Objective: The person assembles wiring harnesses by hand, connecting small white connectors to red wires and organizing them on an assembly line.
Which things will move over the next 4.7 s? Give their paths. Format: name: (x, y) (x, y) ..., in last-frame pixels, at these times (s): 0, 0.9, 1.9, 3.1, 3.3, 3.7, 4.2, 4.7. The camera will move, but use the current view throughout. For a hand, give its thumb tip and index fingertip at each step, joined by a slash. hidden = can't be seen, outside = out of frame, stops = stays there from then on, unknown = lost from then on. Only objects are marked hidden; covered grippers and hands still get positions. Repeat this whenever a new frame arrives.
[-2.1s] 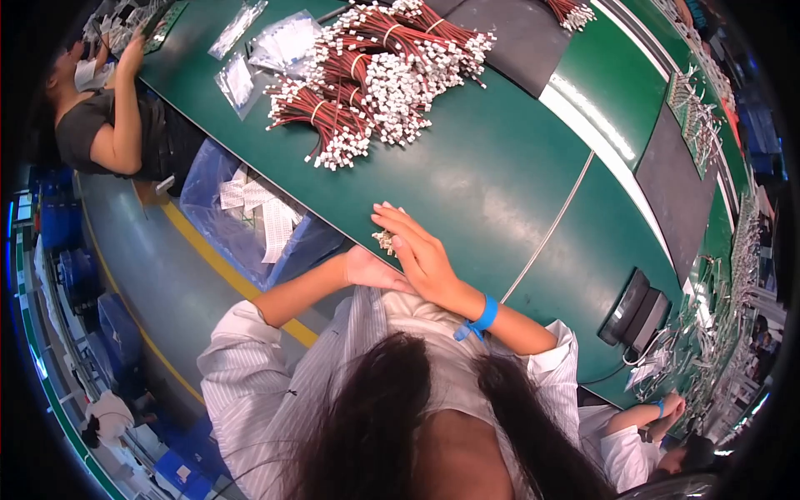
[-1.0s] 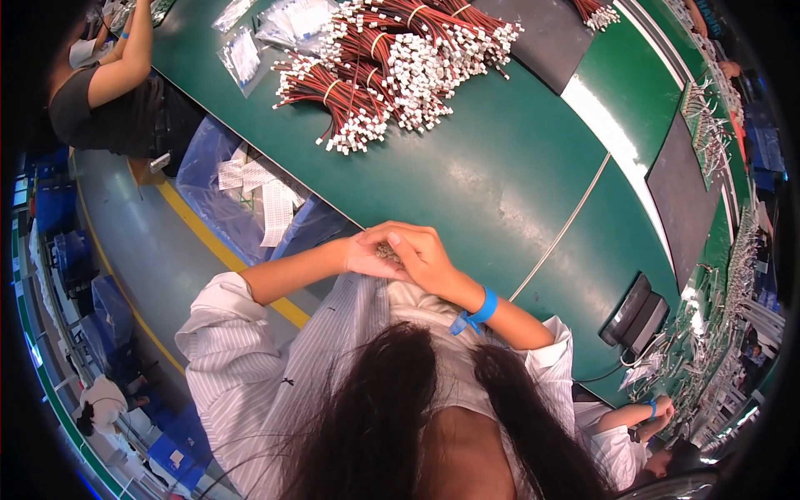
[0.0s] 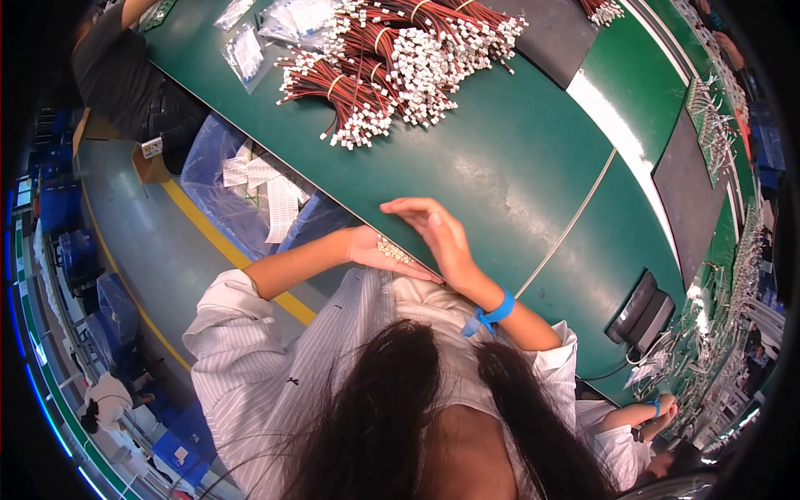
small pile of pale scraps: (395, 252) (271, 179) hidden hidden hidden hidden hidden hidden
green circuit board panel with white cables: hidden hidden outside outside (576, 21) (595, 190) (582, 197) (571, 169)
left hand: (415, 222)/(439, 248) (257, 175)/(276, 161) outside outside (529, 20)/outside (550, 194)/(564, 146) (532, 196)/(560, 146) (532, 265)/(550, 221)
right hand: (434, 213)/(396, 208) (449, 203)/(415, 204) (471, 183)/(459, 178) (468, 179)/(456, 175) (548, 165)/(521, 150) (635, 233)/(612, 200) (598, 253)/(582, 234) (616, 191)/(597, 172)

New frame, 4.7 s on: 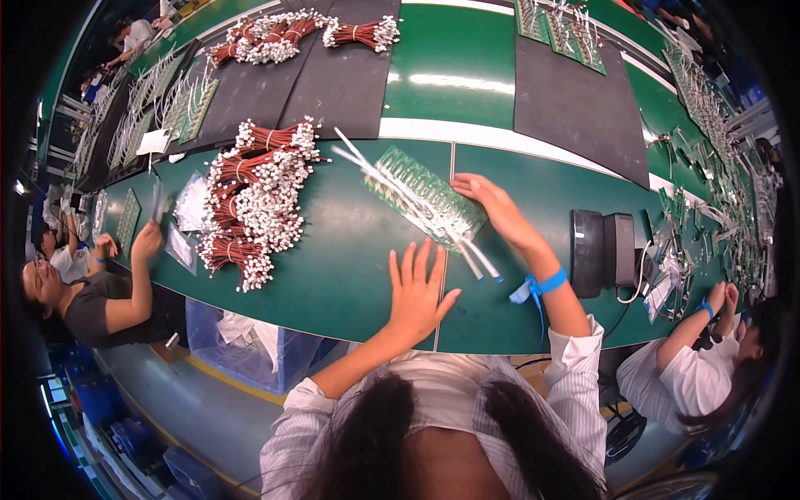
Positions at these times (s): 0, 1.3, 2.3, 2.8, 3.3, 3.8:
green circuit board panel with white cables: (422, 197) (383, 183) stops
bundle of red wires with white connectors: (254, 167) (248, 171) (196, 121) (399, 155) (453, 180) (455, 182)
red wire with white connectors: hidden hidden hidden hidden (536, 131) (589, 160)
left hand: (455, 292)/(440, 249) (224, 180)/(237, 152) (213, 138)/(214, 134) (419, 147)/(431, 160) (491, 189)/(493, 169) (493, 174)/(492, 188)
right hand: (475, 181)/(457, 177) (591, 450)/(581, 438) (673, 283)/(634, 267) (506, 174)/(499, 176) (517, 159)/(513, 173) (669, 186)/(645, 169)

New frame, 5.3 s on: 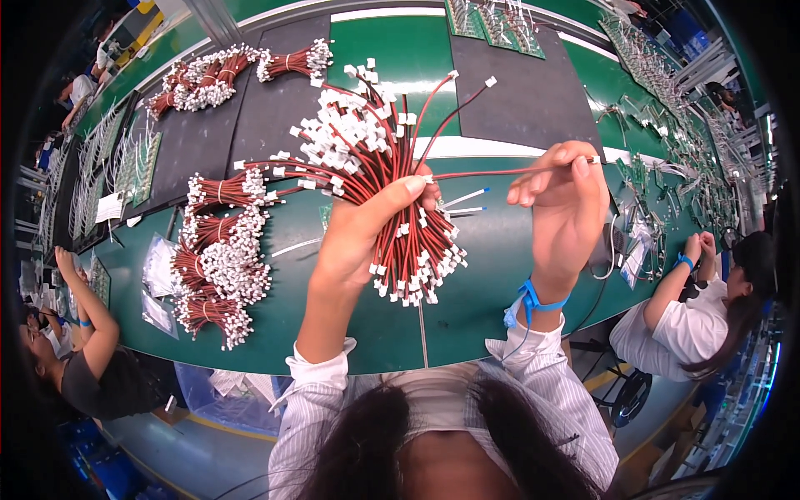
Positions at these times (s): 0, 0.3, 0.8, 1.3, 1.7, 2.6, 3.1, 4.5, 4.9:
bundle of red wires with white connectors: (390, 190) (388, 191) (384, 194) (205, 225) (158, 259) (162, 260) (168, 252) (353, 198) (346, 193)
red wire with white connectors: (512, 171) (510, 170) (518, 154) (436, 236) (374, 222) (367, 225) hidden hidden hidden
red wire with white connectors: hidden hidden hidden hidden hidden hidden hidden (479, 178) (468, 161)
left hand: (416, 183)/(423, 173) (419, 186)/(420, 172) (432, 192)/(428, 177) (207, 197)/(222, 196) (152, 239)/(170, 236) (158, 237)/(178, 219) (171, 227)/(190, 217) (388, 195)/(391, 199) (370, 181)/(370, 179)
right hand: (586, 162)/(558, 160) (562, 153)/(539, 153) (455, 180)/(451, 174) (393, 262)/(391, 258) (348, 245)/(349, 239) (348, 242)/(350, 239) (354, 249)/(353, 247) (530, 170)/(509, 161) (533, 149)/(506, 142)

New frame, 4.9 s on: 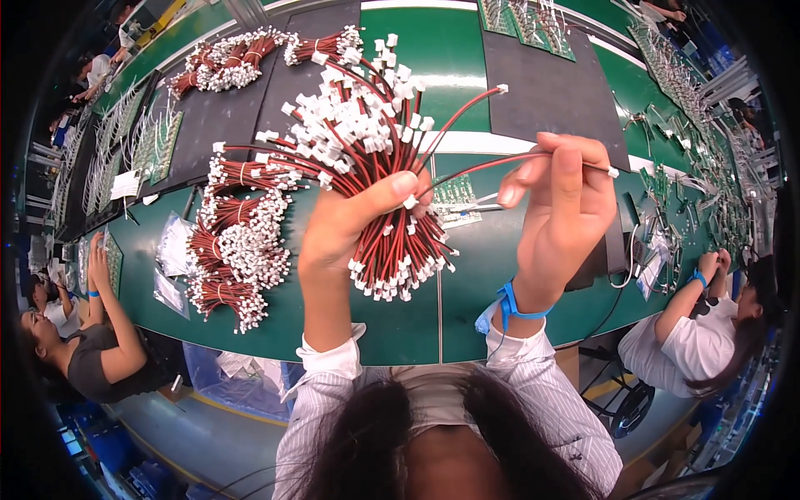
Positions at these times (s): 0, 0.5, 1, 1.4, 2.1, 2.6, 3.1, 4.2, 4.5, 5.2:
bundle of red wires with white connectors: (381, 181) (373, 177) (307, 182) (187, 226) (203, 218) (208, 214) (255, 197) (390, 199) (357, 192) (369, 191)
red wire with white connectors: (510, 159) (521, 142) (522, 143) (422, 212) (419, 210) (410, 225) hidden hidden hidden hidden
red wire with white connectors: hidden hidden hidden hidden hidden hidden hidden (470, 225) (412, 264) (521, 180)
left hand: (408, 170)/(405, 168) (422, 188)/(416, 164) (354, 180)/(342, 165) (178, 199)/(203, 209) (203, 187)/(220, 197) (205, 182)/(222, 191) (265, 176)/(284, 186) (428, 195)/(430, 194) (378, 168)/(391, 154) (404, 174)/(417, 171)
right hand: (575, 153)/(548, 143) (459, 169)/(457, 158) (442, 198)/(444, 186) (389, 243)/(389, 237) (392, 233)/(397, 231) (389, 238)/(395, 238) (409, 262)/(413, 250) (554, 254)/(521, 212) (428, 325)/(434, 296) (551, 175)/(521, 164)

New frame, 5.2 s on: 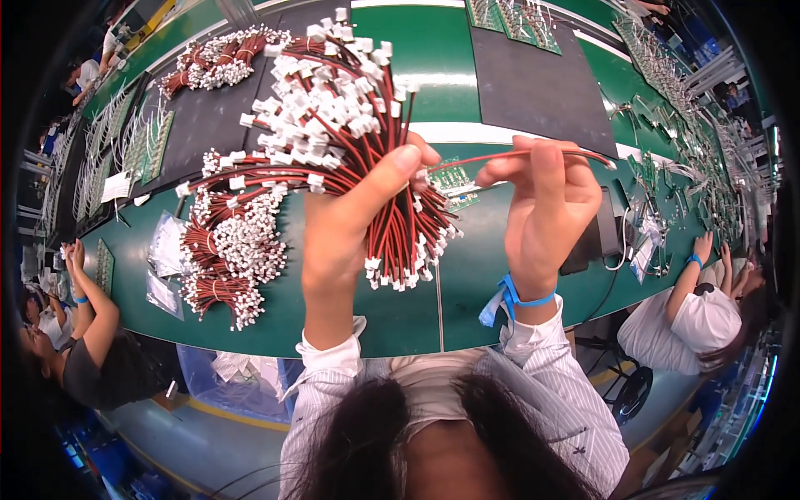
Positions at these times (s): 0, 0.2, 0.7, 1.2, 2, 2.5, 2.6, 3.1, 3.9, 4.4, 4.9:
bundle of red wires with white connectors: (372, 169) (384, 171) (356, 168) (200, 200) (210, 196) (230, 192) (228, 192) (248, 180) (411, 192) (411, 177) (364, 166)
red wire with white connectors: (519, 154) (545, 141) (533, 185) (430, 236) (423, 249) (428, 249) (428, 246) (418, 248) hidden hidden hidden
red wire with white connectors: hidden hidden hidden hidden hidden hidden hidden hidden (461, 183) (525, 191) (443, 279)
left hand: (407, 150)/(418, 150) (431, 163)/(434, 156) (404, 151)/(404, 146) (193, 174)/(211, 158) (204, 171)/(233, 168) (231, 161)/(259, 169) (230, 163)/(258, 170) (255, 144)/(279, 162) (459, 212)/(464, 177) (449, 172)/(455, 179) (384, 129)/(404, 130)
right hand: (547, 148)/(518, 140) (556, 135)/(533, 130) (455, 171)/(451, 159) (414, 229)/(409, 223) (417, 239)/(405, 230) (415, 236)/(400, 227) (415, 236)/(401, 226) (402, 235)/(390, 221) (472, 174)/(481, 190) (663, 190)/(601, 160) (442, 317)/(445, 300)

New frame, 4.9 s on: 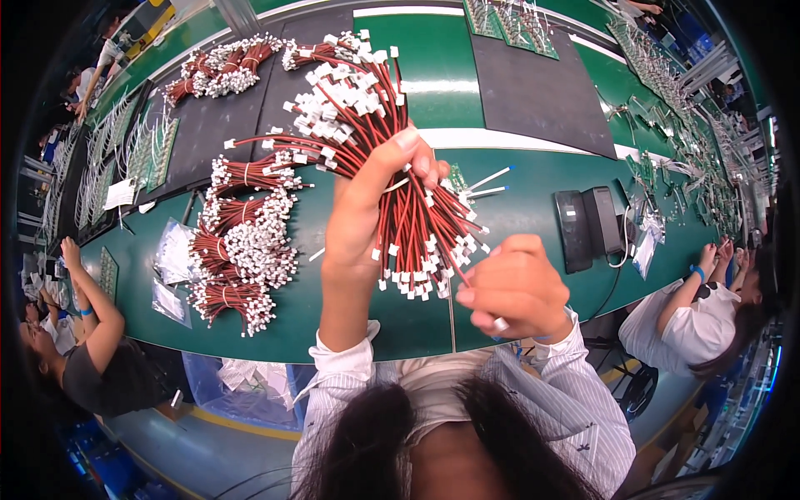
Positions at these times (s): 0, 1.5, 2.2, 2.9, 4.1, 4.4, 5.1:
bundle of red wires with white connectors: (385, 169) (401, 168) (254, 174) (259, 172) (302, 162) (332, 167) (411, 185)
red wire with white connectors: (460, 275) (537, 123) (486, 210) (421, 228) (427, 212) hidden hidden
left hand: (404, 133)/(422, 135) (457, 174)/(450, 153) (259, 133)/(262, 132) (269, 129)/(265, 129) (313, 122)/(320, 132) (357, 135)/(364, 125) (447, 189)/(439, 191)
right hand: (459, 312)/(464, 295) (468, 162)/(463, 150) (455, 230)/(453, 228) (416, 232)/(412, 226) (417, 220)/(418, 214) (465, 213)/(469, 201) (541, 138)/(524, 131)

